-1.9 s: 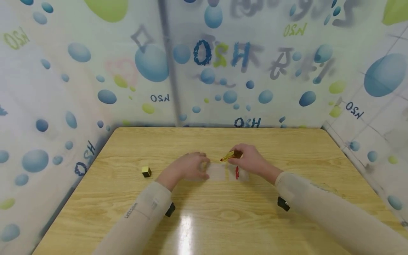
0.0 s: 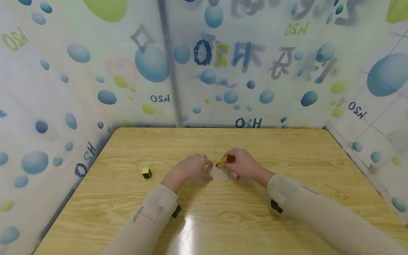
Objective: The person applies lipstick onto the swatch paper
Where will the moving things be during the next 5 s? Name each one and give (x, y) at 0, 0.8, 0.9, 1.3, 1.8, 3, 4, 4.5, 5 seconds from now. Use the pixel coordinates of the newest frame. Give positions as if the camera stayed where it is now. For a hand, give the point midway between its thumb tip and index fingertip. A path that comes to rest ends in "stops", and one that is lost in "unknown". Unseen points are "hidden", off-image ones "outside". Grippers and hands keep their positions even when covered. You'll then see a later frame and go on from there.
gold lipstick tube with red tip: (226, 160) (226, 161) (226, 161) (225, 164) (225, 166) (225, 169) (228, 156) (231, 154) (230, 153)
left hand: (210, 171) (210, 172) (210, 172) (210, 171) (210, 171) (210, 171) (210, 171) (208, 168) (199, 164)
right hand: (219, 163) (218, 164) (218, 164) (218, 166) (218, 169) (218, 172) (222, 158) (224, 157) (223, 155)

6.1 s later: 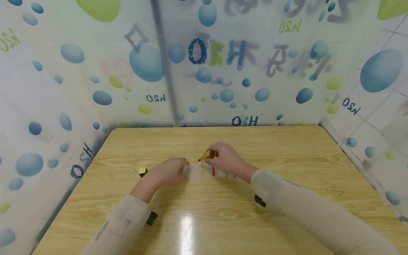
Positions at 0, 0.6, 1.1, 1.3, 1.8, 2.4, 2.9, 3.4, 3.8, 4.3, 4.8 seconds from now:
gold lipstick tube with red tip: (208, 155) (201, 159) (201, 160) (200, 160) (198, 160) (199, 161) (199, 161) (199, 163) (200, 165) (201, 167) (203, 170)
left hand: (186, 172) (184, 173) (184, 175) (185, 174) (185, 173) (182, 179) (181, 179) (182, 179) (183, 179) (185, 175) (185, 176)
right hand: (201, 158) (195, 163) (194, 164) (194, 163) (193, 163) (193, 164) (193, 164) (193, 166) (194, 168) (194, 170) (196, 173)

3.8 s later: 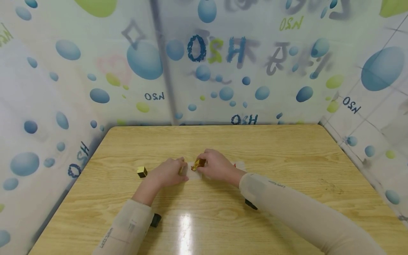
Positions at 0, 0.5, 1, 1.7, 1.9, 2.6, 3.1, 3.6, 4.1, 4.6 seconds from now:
gold lipstick tube with red tip: (199, 164) (200, 167) (202, 169) (201, 170) (199, 168) (197, 162) (198, 159) (200, 157) (203, 151) (209, 142)
left hand: (182, 178) (184, 175) (184, 175) (184, 175) (185, 174) (184, 175) (184, 172) (184, 173) (185, 168) (187, 159)
right hand: (193, 167) (193, 170) (195, 173) (194, 174) (193, 172) (192, 165) (192, 161) (194, 160) (196, 154) (202, 142)

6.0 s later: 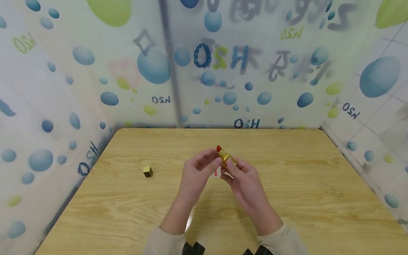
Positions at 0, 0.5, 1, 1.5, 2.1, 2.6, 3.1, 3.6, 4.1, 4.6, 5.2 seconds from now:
gold lipstick tube with red tip: (225, 157) (226, 165) (227, 169) (226, 171) (226, 170) (227, 168) (226, 165) (227, 161) (227, 162) (231, 159) (239, 155)
left hand: (217, 155) (222, 160) (224, 162) (224, 162) (224, 161) (221, 158) (219, 155) (217, 154) (216, 154) (207, 152) (154, 155)
right hand: (221, 159) (224, 163) (224, 164) (222, 165) (222, 174) (218, 169) (218, 166) (222, 164) (223, 166) (228, 163) (236, 159)

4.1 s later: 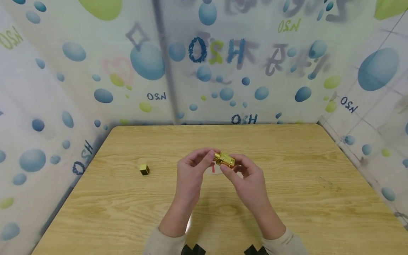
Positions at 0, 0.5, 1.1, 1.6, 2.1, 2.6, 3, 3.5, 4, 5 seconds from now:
gold lipstick tube with red tip: (224, 159) (228, 156) (236, 153) (235, 154) (230, 155) stops
black and gold lipstick cap: (144, 169) (144, 169) (144, 169) (144, 169) (144, 168) (146, 168) (147, 166) (149, 154) (152, 149) (189, 153)
left hand: (212, 152) (203, 150) (150, 153) (140, 160) (142, 164) (145, 169) (146, 167) (145, 152) (150, 143) (188, 154)
right hand: (220, 163) (224, 160) (232, 157) (231, 158) (228, 159) stops

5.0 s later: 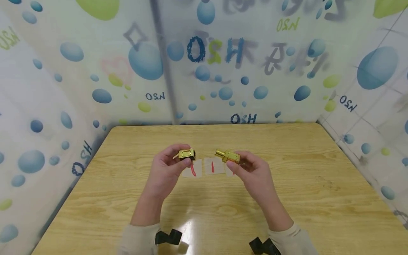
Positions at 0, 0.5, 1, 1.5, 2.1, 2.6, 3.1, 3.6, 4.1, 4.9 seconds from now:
gold lipstick tube with red tip: (228, 156) (225, 159) (223, 161) (224, 162) (224, 163) (224, 163) (223, 163) (223, 162) (224, 163) (227, 163)
black and gold lipstick cap: (187, 154) (199, 158) (203, 160) (206, 161) (209, 162) (209, 162) (208, 162) (208, 161) (210, 160) (213, 159)
left hand: (186, 154) (197, 158) (202, 160) (206, 162) (208, 162) (208, 162) (208, 163) (207, 161) (207, 156) (204, 153)
right hand: (226, 159) (221, 162) (220, 164) (219, 164) (219, 164) (218, 164) stops

